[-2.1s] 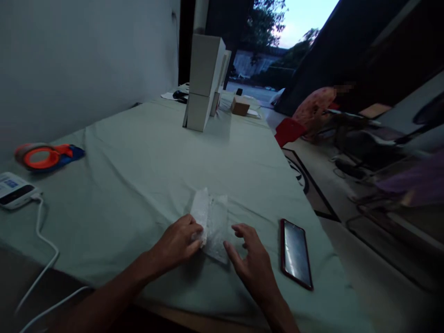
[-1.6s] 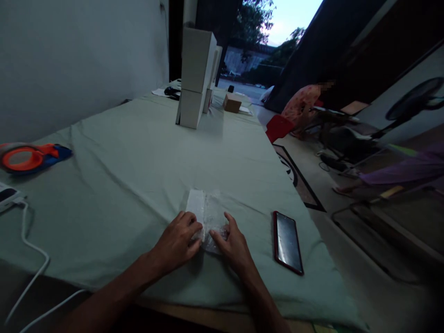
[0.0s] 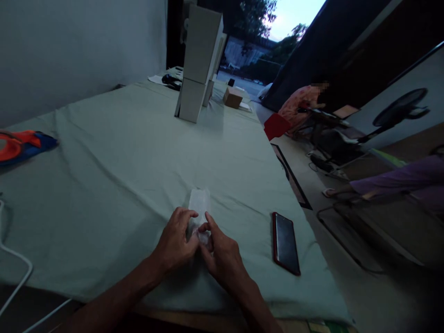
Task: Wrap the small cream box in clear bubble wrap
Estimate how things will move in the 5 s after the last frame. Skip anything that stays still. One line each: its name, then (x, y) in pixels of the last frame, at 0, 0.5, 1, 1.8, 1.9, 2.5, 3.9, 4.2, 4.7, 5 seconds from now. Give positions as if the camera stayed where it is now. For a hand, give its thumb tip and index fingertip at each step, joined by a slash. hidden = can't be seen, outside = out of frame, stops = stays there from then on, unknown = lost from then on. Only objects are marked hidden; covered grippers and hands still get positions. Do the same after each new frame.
clear bubble wrap sheet: (200, 215) (202, 218) (204, 213) (204, 217) (204, 216) (207, 225) (201, 226) (200, 227) stops
left hand: (194, 232)/(199, 216) (199, 236)/(201, 226) (202, 236)/(213, 224) (202, 236)/(209, 230) (201, 236)/(209, 230) (197, 232)/(198, 215) (200, 234)/(195, 202) (200, 235)/(194, 201) (200, 235)/(195, 203) (198, 233)/(197, 205)
right hand: (204, 245)/(205, 212) (218, 227)/(218, 207) (213, 226)/(208, 205) (208, 210)/(211, 200) (207, 210)/(207, 205) (206, 221)/(207, 224) (203, 229)/(204, 228) (203, 229)/(202, 229) (205, 219)/(202, 222) (205, 219)/(203, 225)

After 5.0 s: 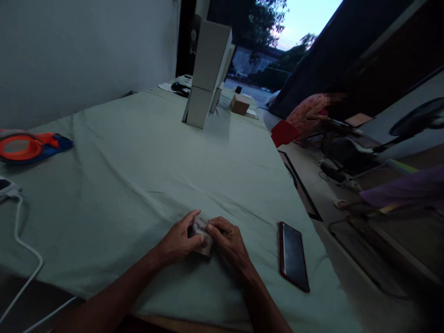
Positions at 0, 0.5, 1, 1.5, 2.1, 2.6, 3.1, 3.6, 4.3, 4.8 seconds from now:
left hand: (201, 238)/(201, 210) (202, 233)/(200, 208) (199, 233)/(197, 206) (200, 233)/(200, 208) (201, 232)/(202, 211) (201, 230)/(203, 222) (198, 231)/(202, 216) stops
right hand: (208, 225)/(206, 231) (205, 239)/(206, 220) (205, 236)/(205, 218) (208, 223)/(206, 228) (210, 220)/(207, 225) (205, 231)/(202, 233) (204, 242)/(198, 233) (210, 238)/(206, 235) (210, 232)/(207, 220) (209, 230)/(205, 234)

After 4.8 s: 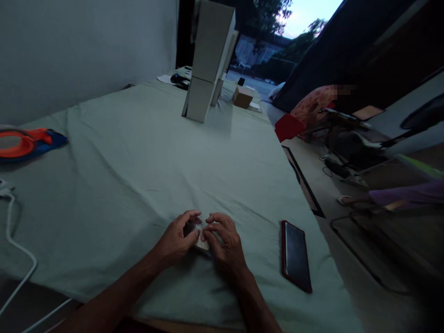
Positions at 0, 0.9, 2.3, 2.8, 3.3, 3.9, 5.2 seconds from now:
left hand: (198, 231)/(201, 214) (197, 231)/(203, 225) (192, 234)/(193, 206) (194, 236)/(196, 207) (196, 237)/(197, 207) (200, 238)/(199, 206) (189, 208)/(199, 203)
right hand: (209, 230)/(204, 234) (206, 241)/(202, 235) (209, 242)/(210, 216) (211, 218)/(206, 222) (213, 219)/(210, 224) (208, 218)/(204, 221) (207, 208)/(209, 216)

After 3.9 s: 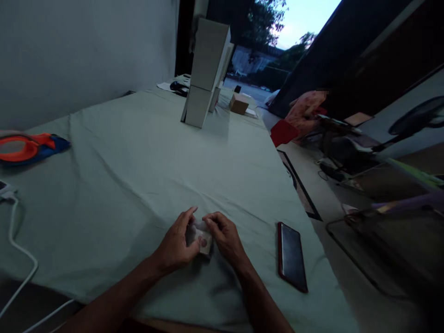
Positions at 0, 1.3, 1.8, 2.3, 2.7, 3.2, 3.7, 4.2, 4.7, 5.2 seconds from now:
clear bubble wrap sheet: (200, 237) (197, 233) (204, 221) (204, 229) (198, 219) (202, 230) (200, 243) (197, 234) stops
small cream box with red logo: (203, 243) hidden (202, 237) (202, 237) (202, 237) (202, 237) (202, 237) (250, 229) (254, 236) (254, 236)
left hand: (199, 239)/(197, 208) (188, 210)/(197, 205) (191, 213)/(185, 197) (192, 207)/(187, 197) (175, 197)/(167, 185) (191, 228)/(194, 209) (184, 262)/(197, 225) (189, 283)/(196, 229) (188, 282)/(199, 229) (180, 277)/(192, 230)
right hand: (206, 219)/(203, 222) (205, 209)/(207, 218) (222, 205)/(217, 208) (217, 214)/(213, 221) (227, 206)/(226, 205) (221, 230)/(210, 233) (213, 254)/(209, 250) (250, 235)/(254, 223) (209, 243)/(207, 228) (213, 268)/(211, 237)

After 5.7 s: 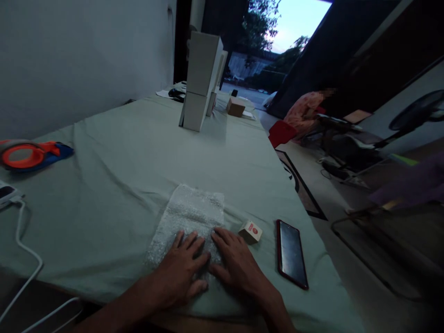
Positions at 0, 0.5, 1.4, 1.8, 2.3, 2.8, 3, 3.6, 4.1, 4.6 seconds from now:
clear bubble wrap sheet: (190, 234) (191, 233) (191, 233) (191, 233) (191, 233) (193, 233) (193, 229) (198, 216) stops
small cream box with red logo: (251, 233) (249, 232) (208, 222) (197, 224) (195, 227) (195, 227) (195, 228) stops
left hand: (207, 287)/(213, 255) (206, 299)/(213, 259) (192, 264)/(198, 245) (186, 262)/(188, 245) (162, 276)/(182, 247) (169, 253)/(177, 258) (177, 239)/(179, 241) (189, 227)/(186, 221) (193, 220)/(192, 222) (193, 220)/(194, 220)
right hand: (216, 265)/(210, 237) (245, 237)/(251, 217) (210, 231)/(208, 208) (201, 233)/(198, 212) (200, 237)/(199, 214) (200, 239)/(199, 214) (206, 235)/(205, 212) (208, 226)/(208, 228) (206, 226)/(208, 229) (205, 229)/(200, 227)

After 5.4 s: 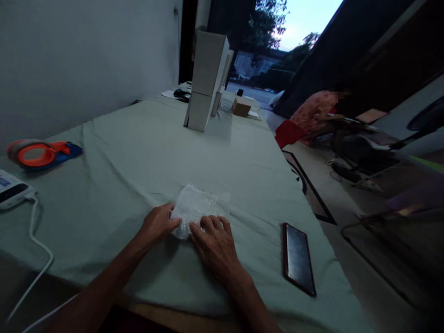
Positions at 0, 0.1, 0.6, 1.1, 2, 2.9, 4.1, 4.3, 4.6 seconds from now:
clear bubble wrap sheet: (200, 214) (202, 213) (208, 215) (211, 224) (206, 219) (203, 219) (209, 224) stops
left hand: (179, 218)/(177, 217) (179, 217)/(176, 220) (194, 218)/(196, 221) (201, 235)/(207, 231) (200, 238)/(212, 223) (198, 233)/(205, 212) (201, 234)/(208, 227) (202, 235)/(210, 229) (202, 235)/(211, 230)
right hand: (195, 234)/(191, 227) (195, 234)/(190, 226) (203, 239)/(196, 229) (226, 238)/(237, 220) (211, 226)/(215, 212) (210, 240)/(208, 212) (220, 231)/(224, 215) (220, 233)/(223, 217) (216, 230)/(221, 213)

